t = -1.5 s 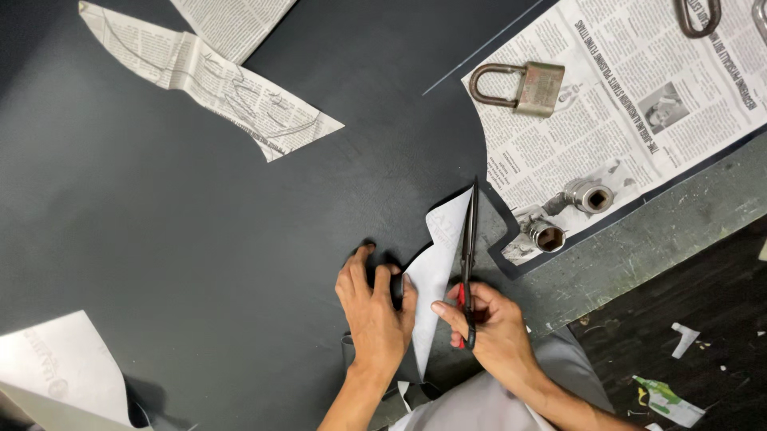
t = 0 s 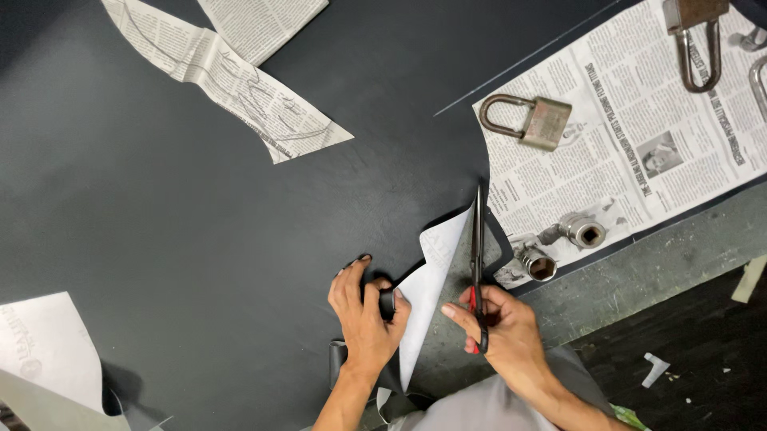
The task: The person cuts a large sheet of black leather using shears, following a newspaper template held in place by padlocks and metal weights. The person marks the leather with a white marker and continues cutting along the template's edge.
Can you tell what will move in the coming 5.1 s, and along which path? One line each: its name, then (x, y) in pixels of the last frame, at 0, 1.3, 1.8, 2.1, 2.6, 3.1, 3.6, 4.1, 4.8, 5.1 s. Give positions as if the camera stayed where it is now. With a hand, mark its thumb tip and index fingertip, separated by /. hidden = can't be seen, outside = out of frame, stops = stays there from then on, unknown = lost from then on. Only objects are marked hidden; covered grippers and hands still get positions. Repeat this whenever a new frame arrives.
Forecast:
red and black handled shears: (478, 273) (506, 242) (509, 227) (510, 217) (510, 201) (505, 188) (735, 68) outside outside outside
large black leather sheet: (264, 215) (272, 206) (272, 203) (269, 204) (266, 206) (266, 214) (320, 178) (449, 90) stops
left hand: (396, 291)/(385, 286) (395, 292)/(383, 288) (395, 293)/(385, 288) (394, 293)/(384, 288) (395, 292)/(385, 287) (395, 293)/(383, 289) (431, 297)/(415, 282) (757, 6)/outside outside outside
right hand: (448, 309)/(458, 305) (483, 286)/(494, 286) (491, 272)/(505, 271) (491, 265)/(505, 268) (491, 245)/(509, 246) (488, 236)/(501, 232) (734, 135)/(730, 114) outside outside outside

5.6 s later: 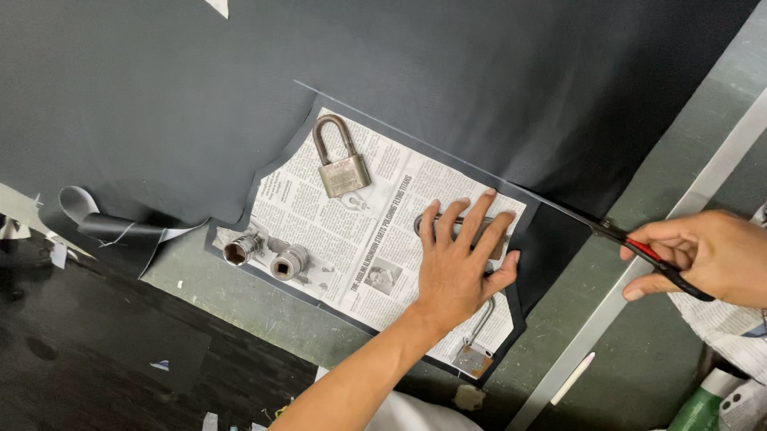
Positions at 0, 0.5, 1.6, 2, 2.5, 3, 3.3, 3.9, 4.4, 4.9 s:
red and black handled shears: (614, 235) (589, 223) (488, 172) (451, 158) (424, 143) (413, 141) (570, 239) (688, 339) (653, 377) (653, 377)
rusty brown padlock: (463, 229) (463, 229) (463, 229) (463, 229) (463, 229) (463, 229) (466, 236) (617, 319) (641, 365) (641, 365)
open silver padlock: (476, 347) (476, 347) (476, 347) (476, 347) (476, 347) (476, 347) (476, 347) (476, 347) (476, 347) (534, 369)
metal socket with wide opening: (241, 249) (241, 249) (241, 249) (241, 249) (241, 249) (241, 249) (241, 249) (241, 249) (238, 253) (359, 305)
metal socket with square hole: (288, 262) (288, 262) (288, 262) (288, 262) (288, 262) (288, 262) (288, 262) (288, 262) (288, 262) (320, 274)
left hand: (519, 255)/(508, 216) (517, 254)/(508, 222) (515, 259)/(507, 229) (516, 259)/(511, 227) (515, 257)/(510, 228) (513, 258)/(507, 226) (484, 273)/(504, 225) (577, 322)/(642, 302) (302, 295)/(266, 238) (338, 291)/(335, 260)
right hand: (632, 295)/(634, 263) (598, 281)/(613, 252) (501, 231)/(520, 208) (463, 211)/(482, 190) (448, 182)/(447, 168) (438, 179)/(437, 162) (539, 295)/(575, 273) (620, 351)/(669, 370) (537, 389)/(596, 361) (513, 400)/(533, 372)

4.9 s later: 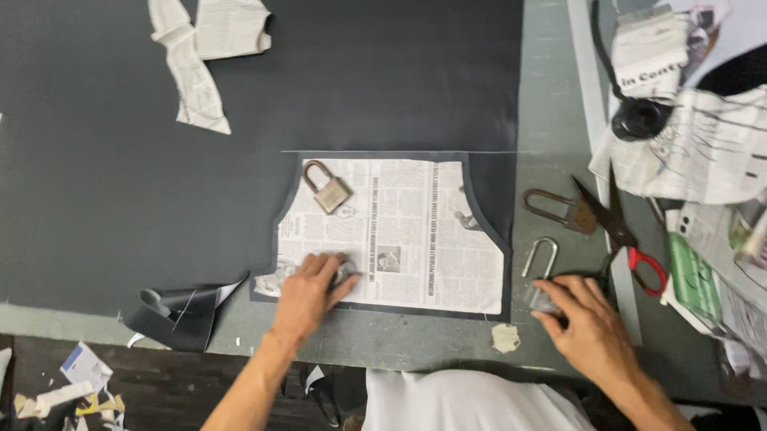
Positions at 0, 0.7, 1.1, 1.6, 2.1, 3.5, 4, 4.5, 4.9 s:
brass padlock: (328, 189) (328, 189) (326, 189) (521, 216) (557, 210) stops
open silver padlock: (542, 283) (591, 292) stops
metal socket with wide opening: (380, 282) (537, 284) stops
metal socket with square hole: (342, 274) (571, 257) stops
large newspaper template: (383, 236) (383, 236) (383, 236) (383, 236) (383, 236) hidden (261, 109) (365, 93) (351, 166)
cut black leather panel with white backing: (383, 236) (383, 236) (383, 236) (383, 236) (378, 240) (360, 222) (389, 136) (405, 112) (396, 180)
white marker pencil: hidden hidden (678, 280) hidden hidden (679, 261) (626, 214) (541, 223) (505, 250)
left hand: (359, 280)/(349, 258) (423, 219)/(421, 207) (334, 216)/(315, 191) (511, 242)/(509, 212) (519, 249)/(522, 209) (295, 292)/(311, 277) (353, 123)/(332, 104) (390, 189)/(374, 140) (370, 251)/(361, 212)
right hand: (537, 314)/(538, 280) (639, 239)/(634, 227) (687, 224)/(692, 212) (672, 282)/(684, 267) (664, 272)/(671, 257) (684, 257)/(691, 258) (626, 211)/(629, 209) (546, 234)/(530, 210) (486, 248)/(489, 237)

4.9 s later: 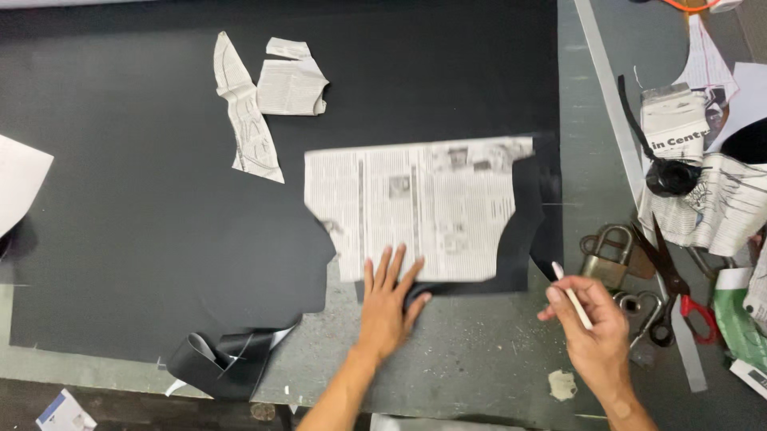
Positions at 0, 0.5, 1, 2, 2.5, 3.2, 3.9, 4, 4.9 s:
large newspaper template: (410, 213) (408, 239) (297, 99) (281, 137) stops
cut black leather panel with white backing: (441, 225) (444, 241) (444, 241) (444, 241) (444, 241) (457, 283) (430, 285) (430, 285) (447, 296)
white marker pencil: (573, 297) (539, 310) (461, 306) (441, 310) (452, 313) (391, 294) (357, 277) (365, 294) (438, 302)
left hand: (430, 296)/(421, 257) (421, 307)/(406, 296) (275, 170)/(285, 174) (406, 327)/(394, 266) (407, 330)/(395, 267) (389, 344)/(374, 297) (353, 308)/(327, 256) (353, 307)/(327, 255) (361, 282)/(342, 259)
right hand: (552, 295)/(552, 283) (534, 295)/(515, 292) (448, 302)/(442, 287) (431, 307)/(427, 293) (445, 314)/(440, 301) (378, 298)/(375, 282) (351, 277)/(343, 266) (355, 301)/(348, 295) (423, 306)/(420, 298)

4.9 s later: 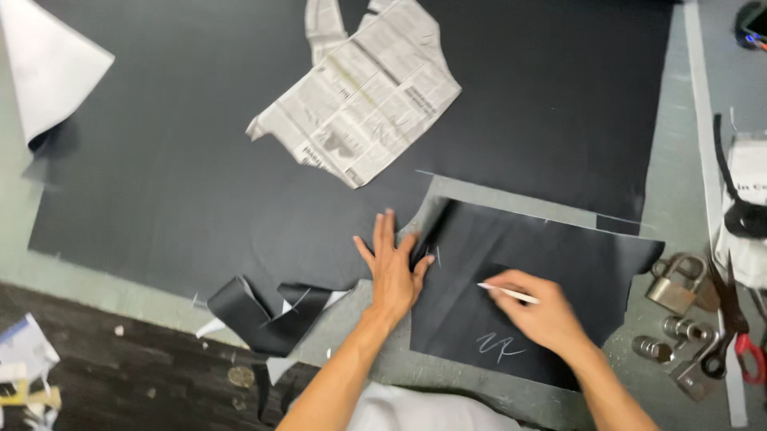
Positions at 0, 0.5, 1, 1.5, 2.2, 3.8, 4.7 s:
large newspaper template: (360, 96) (360, 96) (360, 96) (360, 96) (351, 89) outside outside
cut black leather panel with white backing: (521, 287) (451, 242) (479, 261) stops
white marker pencil: (509, 292) (579, 294) (530, 267) (541, 253) (595, 340) hidden hidden
left hand: (431, 258)/(417, 230) (432, 229)/(428, 180) (491, 308)/(503, 242) (495, 306)/(505, 240) (404, 96)/(338, 105) (744, 290)/outside (531, 282)/(538, 260)
right hand: (493, 294)/(488, 286) (564, 290)/(565, 275) (519, 272)/(512, 262) (537, 263)/(531, 252) (583, 331)/(581, 313) outside outside

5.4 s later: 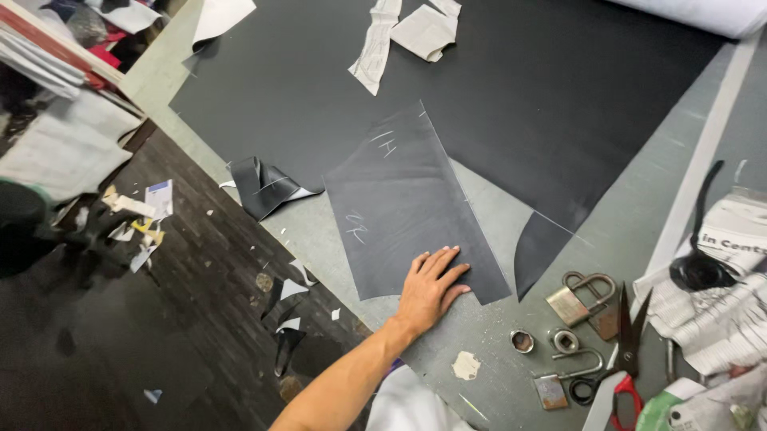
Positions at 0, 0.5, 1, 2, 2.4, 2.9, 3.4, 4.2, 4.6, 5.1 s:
cut black leather panel with white backing: (405, 215) (405, 193) (437, 122) (516, 96) (512, 101) (509, 105) (510, 113) (394, 161) (404, 196) (396, 178)
white marker pencil: hidden (551, 277) (545, 228) (535, 154) (528, 156) (529, 168) (531, 174) (485, 227) (606, 210) (600, 215)
left hand: (466, 289)/(464, 267) (456, 251)/(460, 246) outside (464, 125)/(484, 96) (425, 119)/(429, 100) (421, 121)/(425, 101) (423, 130)/(425, 106) (337, 108)/(333, 103) (393, 131)/(394, 112) (472, 219)/(493, 204)

